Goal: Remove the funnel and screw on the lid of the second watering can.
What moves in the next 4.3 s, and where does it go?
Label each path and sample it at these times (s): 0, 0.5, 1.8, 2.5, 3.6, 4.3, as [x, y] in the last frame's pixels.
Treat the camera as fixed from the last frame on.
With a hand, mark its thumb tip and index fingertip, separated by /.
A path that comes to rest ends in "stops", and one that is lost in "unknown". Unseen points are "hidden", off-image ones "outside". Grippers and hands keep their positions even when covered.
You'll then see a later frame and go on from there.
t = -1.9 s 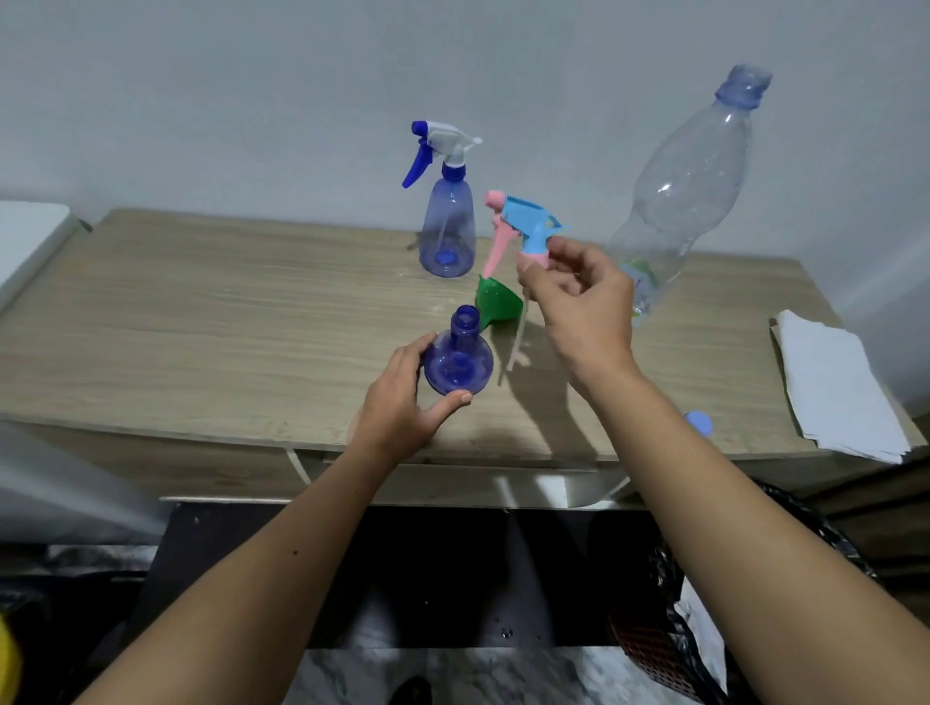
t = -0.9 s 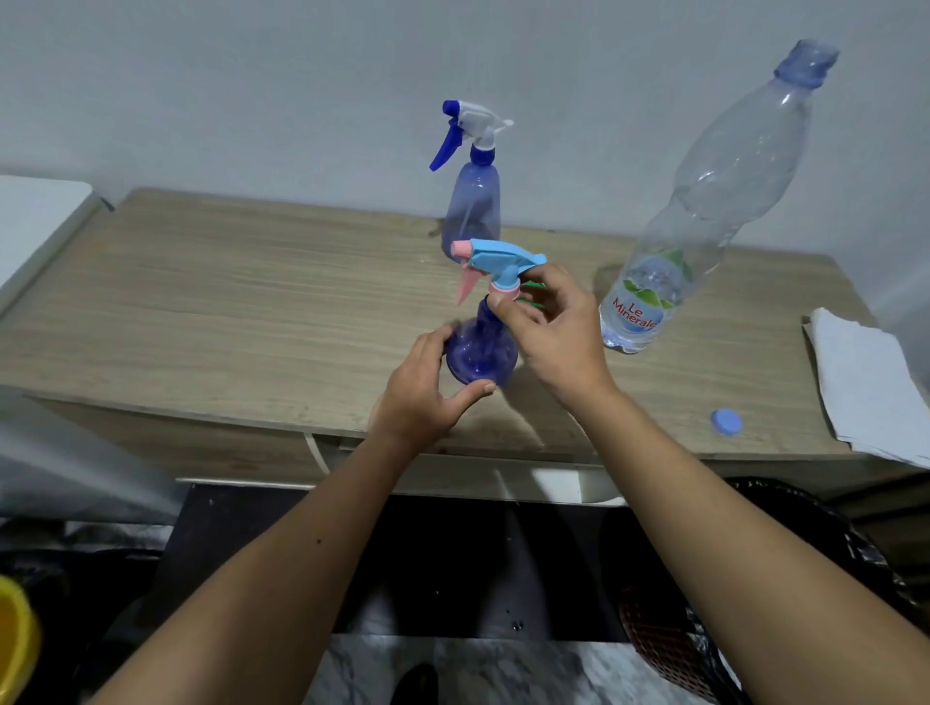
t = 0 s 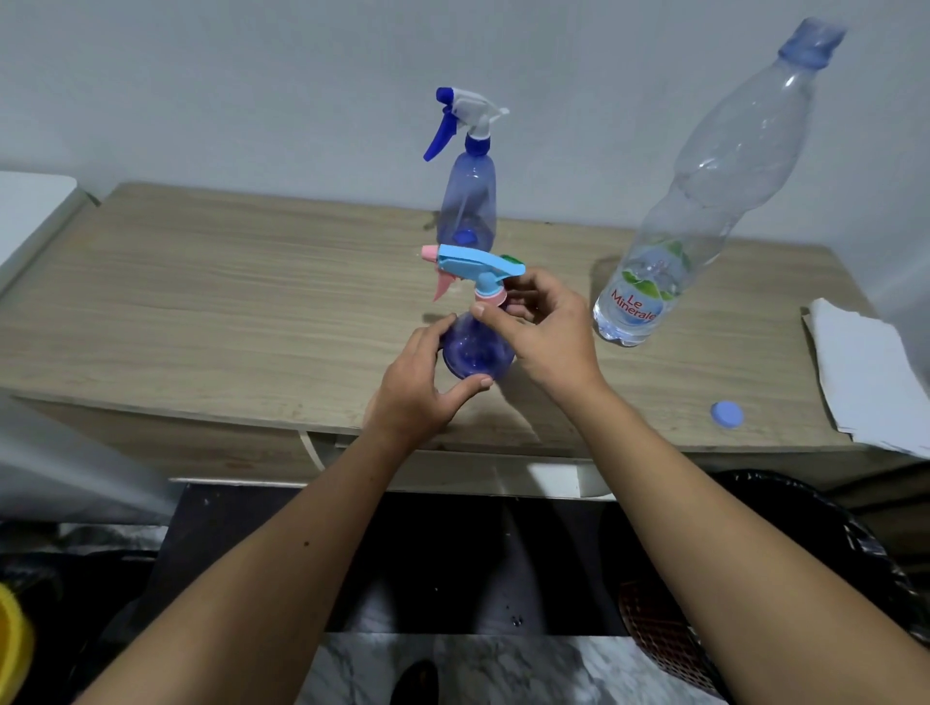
light blue and pink spray head: [477, 269] [481, 268] [493, 263] [499, 261] [497, 271] [504, 264]
right hand: [478, 313]/[497, 282] [488, 297]/[494, 242] [475, 318]/[507, 282] [477, 317]/[498, 286] [486, 321]/[514, 299] [493, 315]/[516, 298]

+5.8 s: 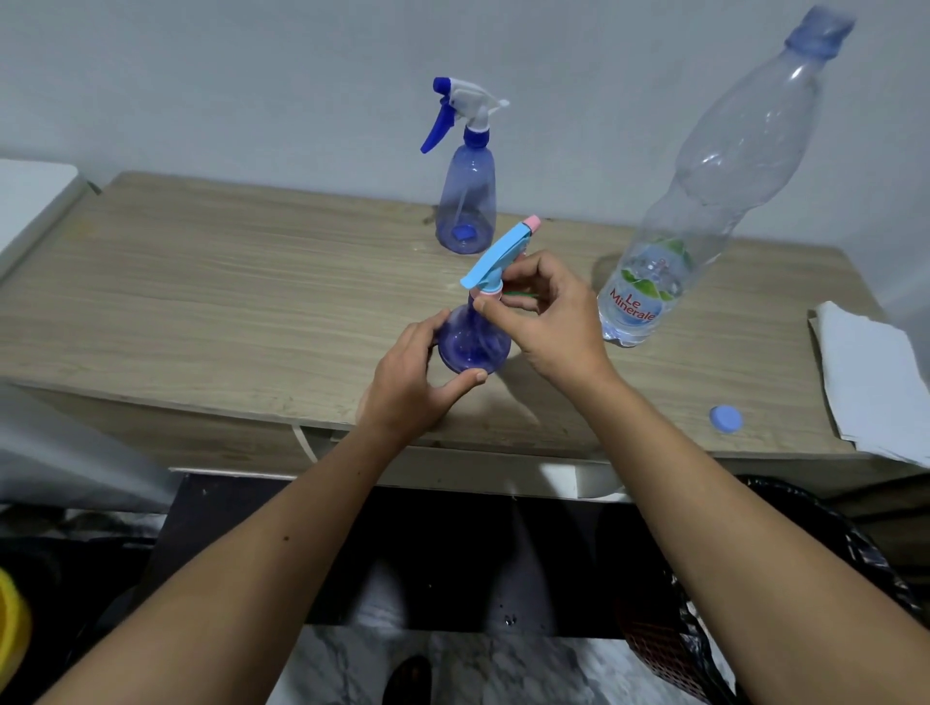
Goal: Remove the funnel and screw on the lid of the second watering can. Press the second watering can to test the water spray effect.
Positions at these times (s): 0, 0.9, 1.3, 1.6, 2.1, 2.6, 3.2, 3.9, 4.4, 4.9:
light blue and pink spray head: [498, 259] [508, 263] [485, 268] [464, 299] [473, 295] [481, 288] [472, 257] [456, 243] [385, 175] [346, 136]
round purple spray bottle body: [472, 340] [477, 348] [495, 381] [530, 408] [537, 407] [542, 409] [501, 380] [452, 329] [396, 267] [365, 218]
left hand: [483, 378]/[446, 317] [382, 340]/[337, 282] [374, 340]/[333, 285] [376, 342]/[333, 288] [376, 341]/[333, 286] [375, 342]/[333, 286] [377, 342]/[342, 290] [455, 357]/[424, 301] [410, 302]/[366, 250] [386, 240]/[344, 200]
right hand: [479, 298]/[504, 283] [468, 280]/[497, 252] [458, 263]/[446, 257] [442, 307]/[456, 334] [446, 302]/[472, 331] [443, 283]/[478, 323] [450, 274]/[441, 257] [439, 286]/[455, 244] [386, 217]/[399, 189] [354, 162]/[366, 140]

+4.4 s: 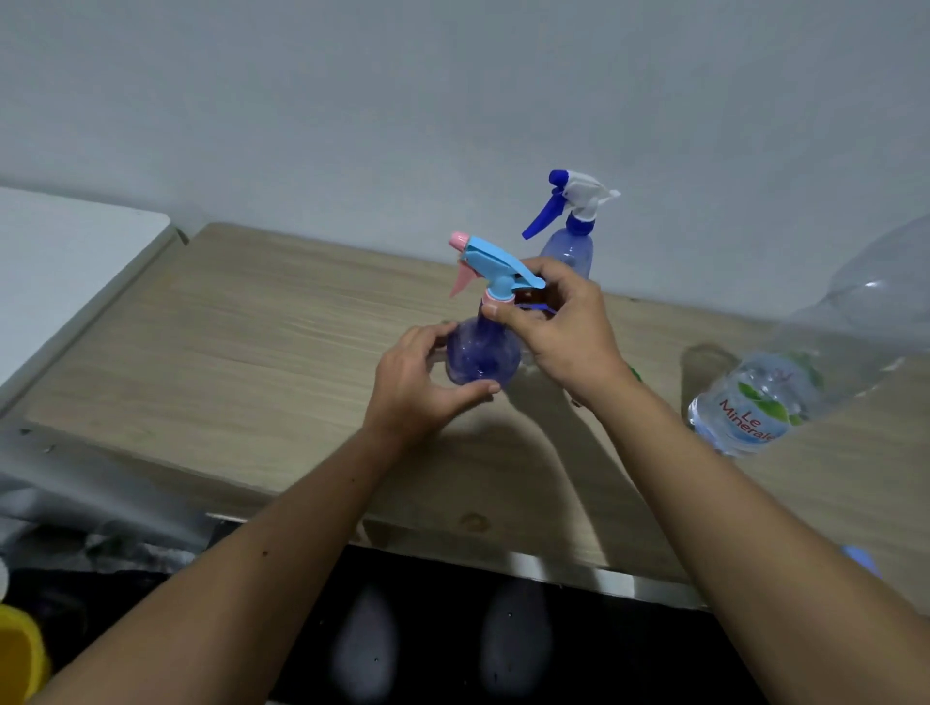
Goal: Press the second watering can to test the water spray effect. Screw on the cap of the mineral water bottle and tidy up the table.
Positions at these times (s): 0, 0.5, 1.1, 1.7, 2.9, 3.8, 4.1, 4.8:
light blue and pink spray head: [494, 267] [446, 215] [453, 202] stops
round purple spray bottle body: [482, 352] [448, 290] [453, 283] stops
small blue bottle cap: [860, 558] [860, 558] [860, 558] [860, 558] [852, 564] outside outside outside
clear Le Minerale water bottle: [843, 331] [843, 331] [843, 331] [843, 331] [853, 323] [854, 327] [857, 333] [861, 339]
left hand: [496, 391]/[452, 329] [469, 316]/[427, 270] [472, 312]/[429, 268] [462, 334]/[413, 284] [898, 374]/[830, 294] [900, 375]/[825, 306] [915, 378]/[829, 304] [915, 379]/[835, 302]
right hand: [487, 308]/[503, 279] [450, 240]/[464, 218] [456, 229]/[470, 214] [481, 279]/[501, 249] [837, 581]/[882, 561] outside outside outside

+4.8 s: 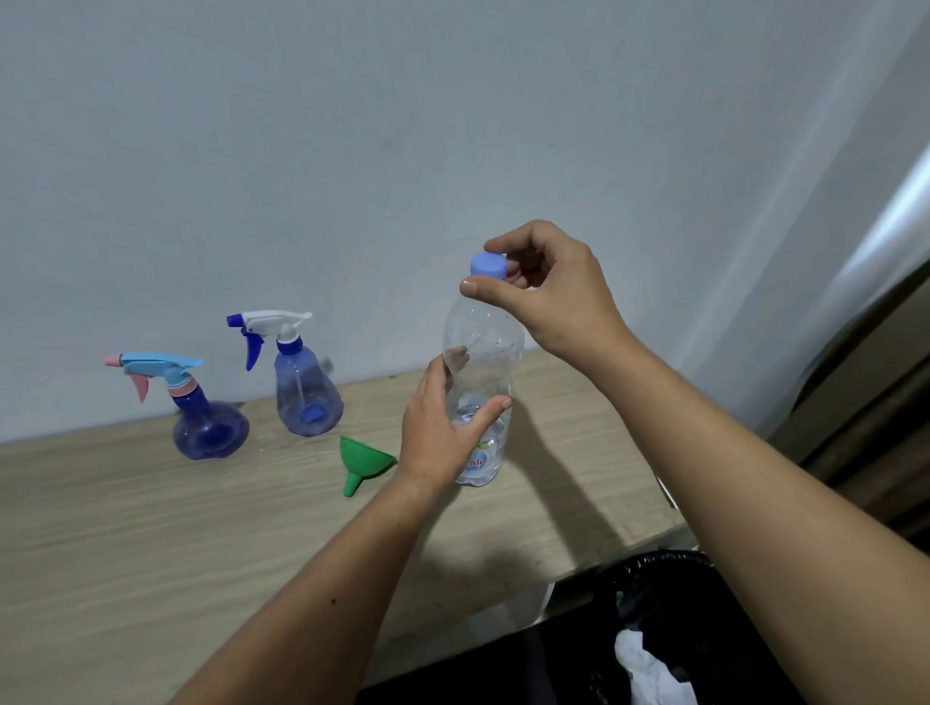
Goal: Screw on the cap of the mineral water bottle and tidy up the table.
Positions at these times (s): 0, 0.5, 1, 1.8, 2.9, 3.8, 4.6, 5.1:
small blue bottle cap: [488, 266] [482, 267] [479, 271] [484, 270] [493, 262] [488, 259] [454, 208] [436, 198]
clear Le Minerale water bottle: [482, 375] [479, 375] [478, 375] [480, 375] [478, 371] [474, 369] [448, 315] [432, 291]
green plastic funnel: [363, 462] [363, 462] [363, 462] [363, 462] [363, 462] [363, 455] [386, 406] [387, 391]
left hand: [510, 394]/[465, 352] [508, 394]/[464, 350] [508, 394]/[463, 353] [508, 399]/[468, 356] [378, 499]/[334, 470] [346, 474]/[338, 461] [379, 392]/[374, 385] [378, 381]/[376, 371]
right hand: [466, 288]/[488, 256] [478, 275]/[476, 248] [475, 270]/[471, 253] [468, 277]/[472, 259] [466, 409]/[512, 346] [443, 446]/[492, 389] [425, 381]/[468, 333] [415, 358]/[453, 316]

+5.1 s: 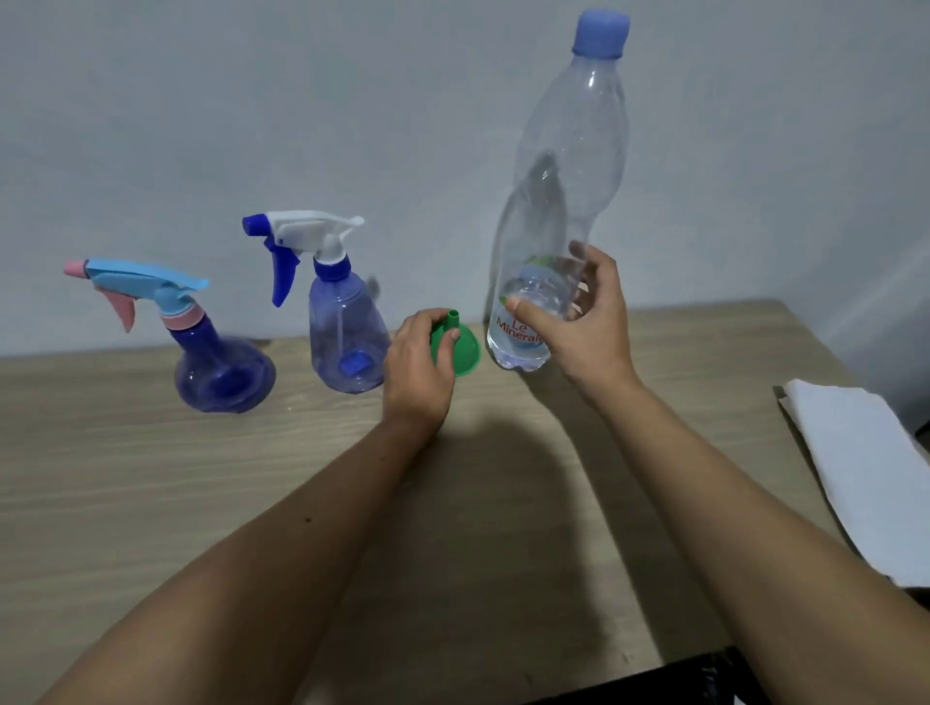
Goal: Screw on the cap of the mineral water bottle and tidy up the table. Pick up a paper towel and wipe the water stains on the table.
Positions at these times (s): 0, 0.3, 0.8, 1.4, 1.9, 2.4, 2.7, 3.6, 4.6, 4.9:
clear Le Minerale water bottle: [557, 208] [560, 207] [539, 251] stops
white paper towel: hidden hidden hidden hidden [908, 487] [905, 481] [914, 478] [657, 484] [391, 641] [389, 629]
left hand: [447, 332]/[444, 318] [449, 332]/[441, 318] [453, 354]/[427, 317] [675, 437]/[674, 419] [823, 512]/[834, 489] [853, 497]/[851, 490] [851, 479]/[848, 473] [573, 426]/[563, 426] [281, 618]/[264, 580] [334, 682]/[339, 575]
right hand: [509, 308]/[569, 251] [505, 313]/[568, 251] [520, 332]/[582, 270] [793, 465]/[823, 439] [863, 571]/[889, 554] [914, 556]/[913, 561] outside [802, 492]/[813, 498] [505, 588]/[500, 572] [438, 684]/[430, 589]

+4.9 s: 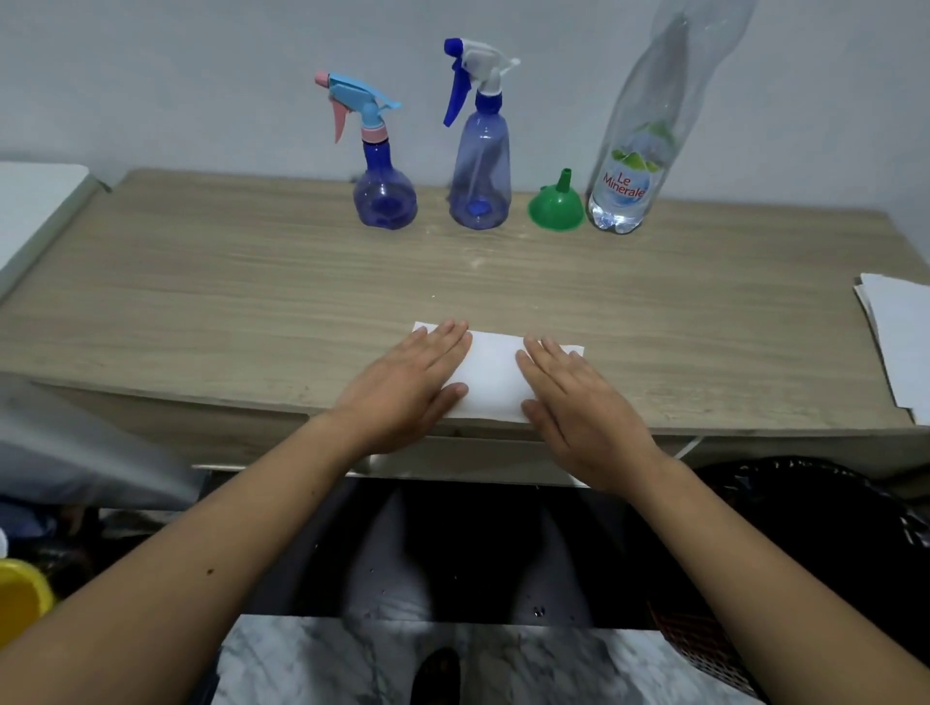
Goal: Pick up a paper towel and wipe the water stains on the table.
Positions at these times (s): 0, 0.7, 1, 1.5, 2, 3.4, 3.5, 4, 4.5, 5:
white paper towel: [494, 374] [364, 351] [342, 312] [363, 268] [436, 269] [594, 308] [607, 316] [626, 358] [630, 393] [644, 429]
left hand: [460, 385]/[461, 338] [321, 362]/[330, 308] [303, 323]/[310, 274] [327, 272]/[336, 232] [397, 272]/[400, 233] [561, 312]/[556, 267] [576, 323]/[571, 274] [599, 370]/[598, 315] [612, 406]/[615, 354] [637, 434]/[634, 420]
right hand: [529, 399]/[526, 354] [399, 371]/[398, 328] [374, 324]/[372, 284] [393, 280]/[393, 242] [474, 283]/[474, 243] [650, 340]/[649, 298] [661, 349]/[661, 305] [674, 388]/[676, 341] [650, 435]/[664, 364] [664, 439]/[656, 429]

